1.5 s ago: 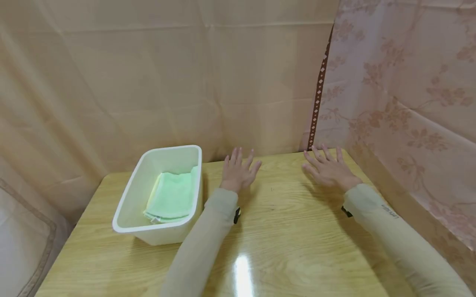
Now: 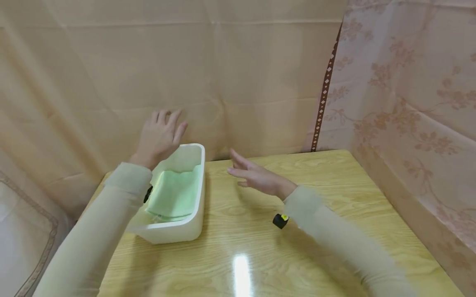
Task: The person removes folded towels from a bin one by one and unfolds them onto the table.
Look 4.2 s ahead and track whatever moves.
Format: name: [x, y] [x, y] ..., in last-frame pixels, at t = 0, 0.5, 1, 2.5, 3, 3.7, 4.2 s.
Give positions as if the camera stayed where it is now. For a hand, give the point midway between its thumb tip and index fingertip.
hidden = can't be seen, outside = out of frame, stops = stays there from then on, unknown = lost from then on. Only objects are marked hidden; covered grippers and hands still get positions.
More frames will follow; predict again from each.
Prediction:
left hand: [184, 119] [183, 141] [187, 159] [193, 172] stops
right hand: [230, 158] [203, 178] [200, 178] [194, 176] stops

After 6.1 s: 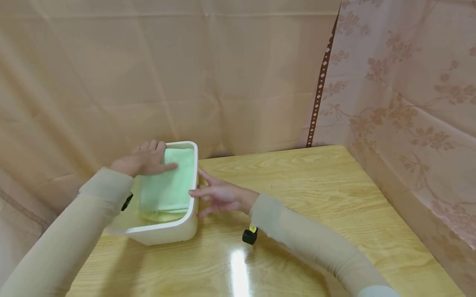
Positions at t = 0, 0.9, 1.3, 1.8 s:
light green towel: [167, 181] [166, 161] [161, 148] [168, 129]
left hand: [171, 160] [162, 146] [153, 133] [154, 109]
right hand: [192, 177] [188, 174] [192, 164] [204, 130]

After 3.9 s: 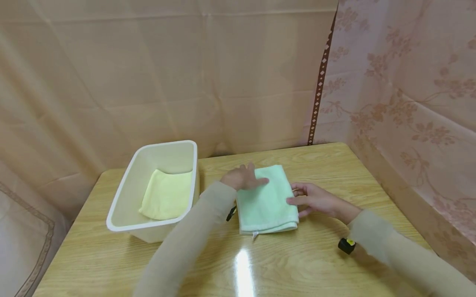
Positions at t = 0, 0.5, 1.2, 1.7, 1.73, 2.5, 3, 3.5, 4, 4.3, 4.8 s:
left hand: [260, 172] [262, 171] [261, 173] [258, 171] [258, 170] [245, 165] stops
right hand: [286, 195] [285, 190] [289, 187] [283, 184] [281, 185] [246, 206] [239, 205] [241, 202] [242, 199] [246, 196] [263, 188]

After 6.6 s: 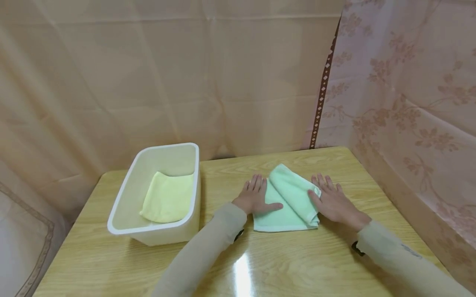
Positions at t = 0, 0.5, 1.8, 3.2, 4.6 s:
light green towel: [288, 200] [300, 201] [308, 207] stops
left hand: [274, 189] [274, 192] [294, 215] [290, 224] [290, 215]
right hand: [311, 183] [340, 186] [341, 209] [343, 216] [345, 209]

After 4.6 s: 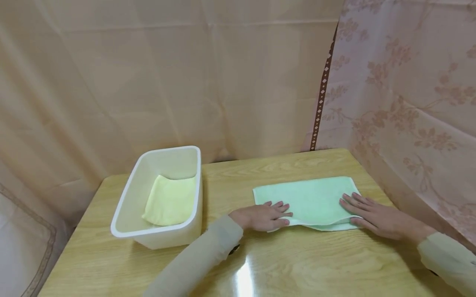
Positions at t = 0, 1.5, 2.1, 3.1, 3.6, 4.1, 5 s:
light green towel: [310, 205] [314, 208] [315, 208] [315, 209] [315, 211] [315, 214] [324, 221]
left hand: [292, 216] [297, 227] [296, 226] [291, 221] [292, 217] [290, 220] [291, 203]
right hand: [347, 210] [352, 207] [355, 204] [356, 208] [350, 204] [349, 206] [346, 187]

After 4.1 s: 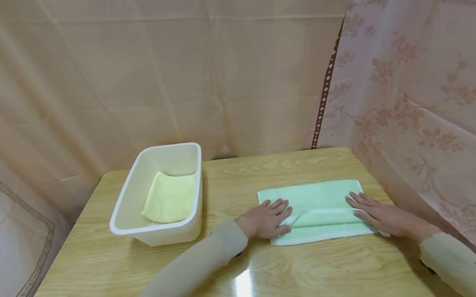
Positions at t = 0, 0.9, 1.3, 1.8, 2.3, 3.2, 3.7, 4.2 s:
light green towel: [317, 212] [325, 219] [323, 214] [319, 204] [316, 194] [313, 196] [313, 201] [313, 197]
left hand: [292, 218] [293, 201] [281, 187] [278, 173] [272, 154] [268, 160] [269, 177] [263, 161]
right hand: [351, 205] [347, 186] [337, 175] [331, 160] [333, 139] [333, 148] [331, 166] [338, 149]

